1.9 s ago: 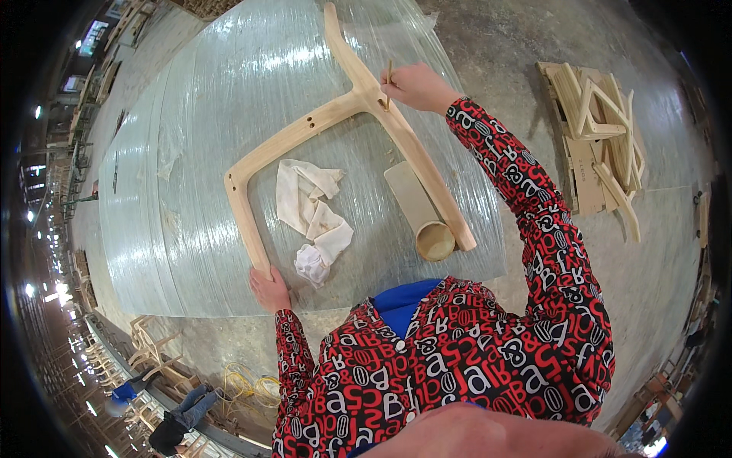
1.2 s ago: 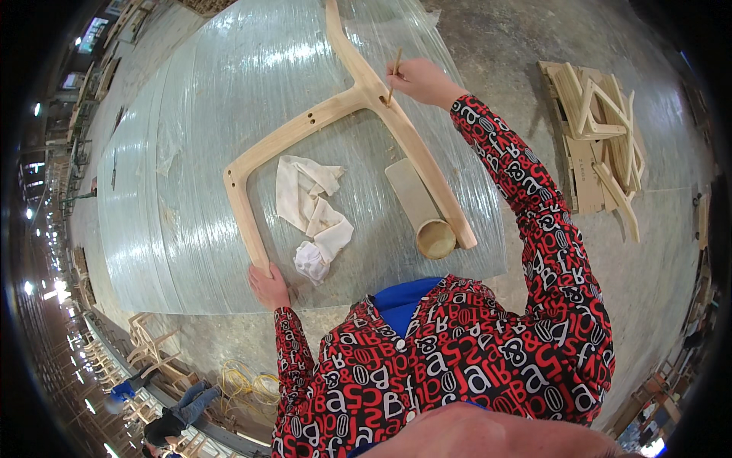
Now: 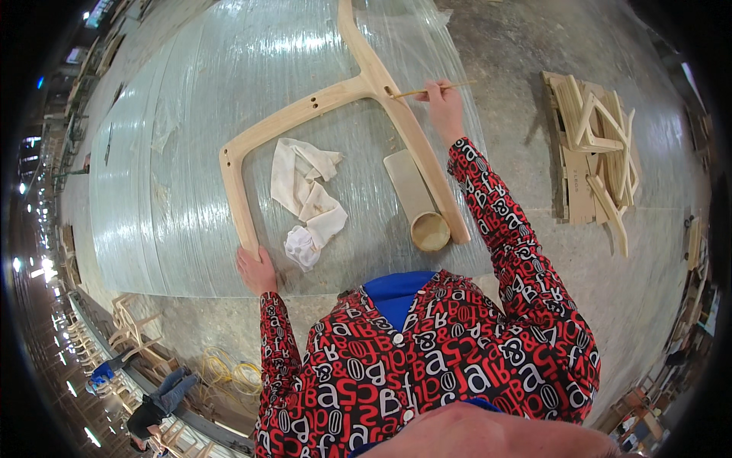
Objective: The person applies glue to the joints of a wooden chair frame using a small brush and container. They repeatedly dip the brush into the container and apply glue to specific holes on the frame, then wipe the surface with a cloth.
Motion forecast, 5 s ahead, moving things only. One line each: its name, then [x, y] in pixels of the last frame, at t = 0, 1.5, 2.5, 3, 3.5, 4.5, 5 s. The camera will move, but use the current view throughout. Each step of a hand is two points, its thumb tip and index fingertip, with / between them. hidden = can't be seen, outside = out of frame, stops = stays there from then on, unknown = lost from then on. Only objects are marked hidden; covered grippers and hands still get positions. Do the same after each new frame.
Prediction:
thin wooden glue brush: [424, 92] [469, 158] [441, 215] [425, 86] [373, 72] [377, 66] [386, 73]
left hand: [260, 247]/[238, 248] [347, 221]/[345, 199] [395, 195]/[396, 175] [309, 200]/[296, 182] [256, 248]/[238, 250] [255, 252]/[236, 254] [254, 253]/[236, 255]
right hand: [428, 80]/[424, 88] [461, 152]/[466, 160] [447, 218]/[447, 215] [420, 85]/[421, 87] [366, 76]/[373, 76] [369, 71]/[376, 73] [378, 73]/[385, 79]

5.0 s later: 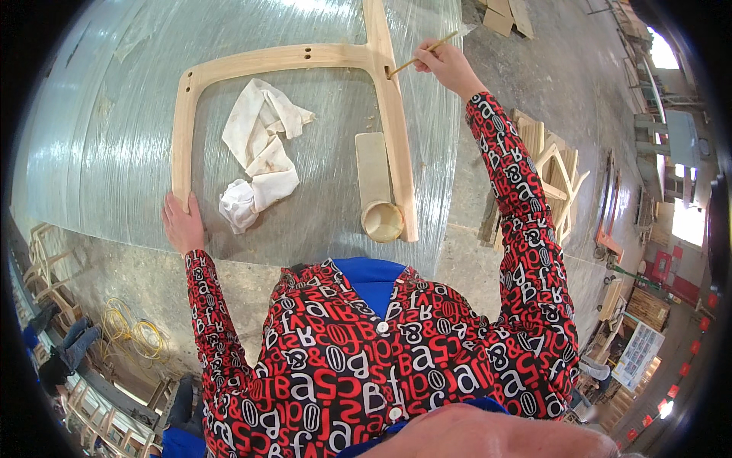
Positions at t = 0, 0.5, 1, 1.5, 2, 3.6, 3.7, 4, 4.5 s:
thin wooden glue brush: [423, 54] [434, 70] [423, 74] [442, 79] [466, 187] [465, 194] [460, 197] [471, 204] [458, 220]
stained cream cloth: [263, 135] [263, 135] [263, 135] [263, 135] [263, 135] [263, 135] [263, 135] [208, 137] [211, 111]
left hand: [191, 194]/[168, 191] [193, 192]/[170, 190] [192, 193]/[168, 190] [192, 192]/[168, 189] [281, 173]/[271, 146] [240, 133]/[227, 123] [227, 138]/[212, 131] [162, 130]/[170, 115] [204, 65]/[216, 46]
right hand: [417, 50]/[418, 58] [428, 61]/[424, 69] [415, 64]/[417, 77] [439, 69]/[435, 77] [461, 175]/[463, 187] [452, 202]/[455, 187] [446, 204]/[450, 188] [461, 197]/[470, 181] [451, 216]/[458, 204]

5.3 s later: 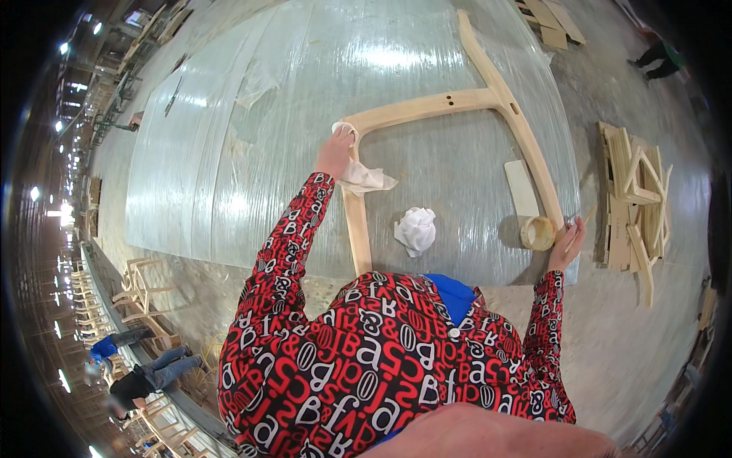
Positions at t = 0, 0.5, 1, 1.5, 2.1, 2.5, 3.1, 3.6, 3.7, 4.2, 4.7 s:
thin wooden glue brush: [571, 235] [573, 233] [574, 233] [574, 234] [581, 229] [581, 236] [607, 246] [598, 194] [601, 209] [560, 211] [545, 209]
stained cream cloth: [358, 169] [352, 155] [363, 159] [365, 167] [412, 144] [434, 151] [434, 115] [463, 117] [469, 126] [413, 104] [409, 115]
left hand: [347, 143]/[355, 134] [328, 126]/[330, 114] [346, 140]/[348, 120] [350, 154]/[350, 135] [429, 101]/[445, 84] [456, 113]/[461, 100] [430, 98]/[431, 72] [461, 94]/[458, 56] [467, 96]/[471, 61] [468, 89]/[479, 72] [458, 110]/[473, 90]
right hand: [575, 225]/[579, 216] [576, 223]/[578, 214] [576, 224]/[578, 214] [576, 223]/[578, 214] [577, 226]/[581, 216] [579, 231]/[584, 221] [609, 238]/[609, 227] [603, 196]/[598, 186] [607, 213]/[602, 203] [564, 215]/[562, 207] [547, 214]/[543, 202]

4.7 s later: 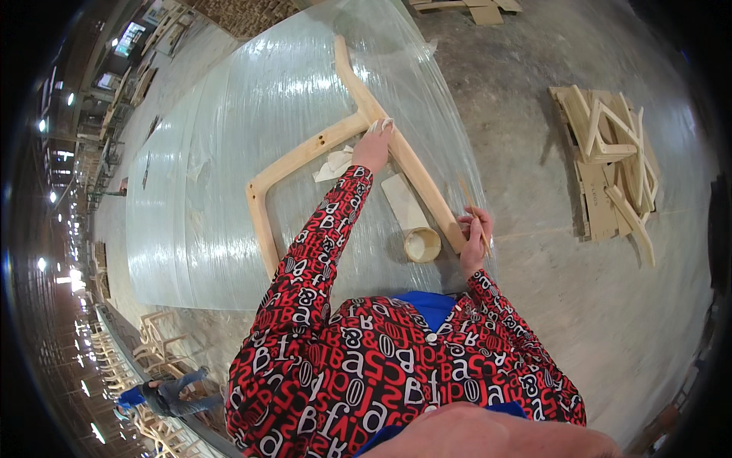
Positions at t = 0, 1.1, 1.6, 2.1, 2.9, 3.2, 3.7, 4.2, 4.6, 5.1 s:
thin wooden glue brush: [475, 214] [456, 221] [457, 226] [461, 219] [461, 225] [457, 227] [483, 232] [385, 161] [343, 159] [344, 160]
stained cream cloth: [340, 161] [281, 180] [283, 167] [313, 152] [341, 152] [293, 156] [315, 151] [282, 193] [308, 185] [313, 194]
left hand: [381, 144]/[390, 121] [311, 152]/[309, 134] [268, 153]/[263, 131] [313, 163]/[305, 142] [332, 161]/[331, 155] [292, 162]/[289, 158] [299, 159]/[297, 155] [275, 194]/[264, 181] [293, 190]/[276, 173] [297, 202]/[288, 183]
right hand: [477, 219]/[473, 208] [461, 226]/[456, 215] [460, 228]/[456, 216] [465, 226]/[461, 214] [466, 230]/[461, 218] [463, 233]/[458, 221] [478, 220]/[473, 210] [388, 158]/[385, 157] [339, 158]/[343, 161] [340, 158]/[346, 159]

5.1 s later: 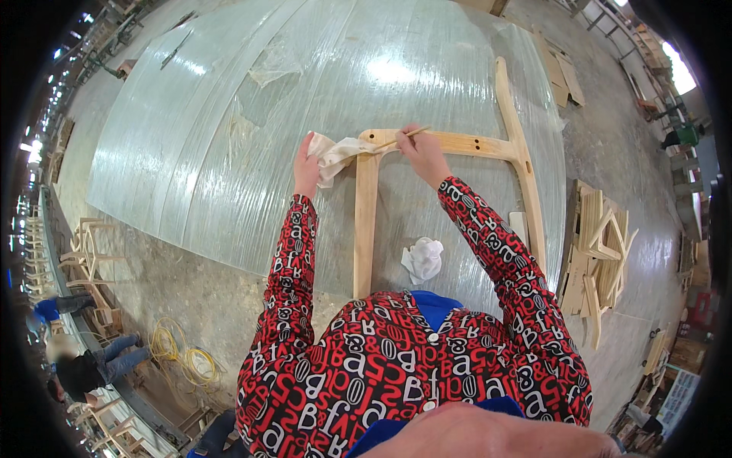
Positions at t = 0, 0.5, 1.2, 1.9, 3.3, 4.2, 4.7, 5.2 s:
thin wooden glue brush: [400, 139] [369, 132] [363, 134] [380, 121] [383, 117] [380, 119] [389, 146] [398, 144]
stained cream cloth: [336, 156] [356, 146] [349, 159] [340, 168] [354, 155] [364, 160] [367, 152] [366, 153]
left hand: [316, 157]/[313, 131] [371, 161]/[361, 140] [378, 149]/[366, 138] [383, 137]/[374, 134] [382, 130]/[374, 126] [376, 127]/[373, 121] [377, 155]/[370, 136] [372, 148]/[366, 141]
right hand: [399, 135]/[402, 139] [364, 135]/[374, 133] [362, 137]/[361, 135] [371, 118]/[378, 121] [375, 117]/[381, 118] [375, 117]/[382, 116] [397, 146]/[396, 145] [404, 138]/[409, 137]

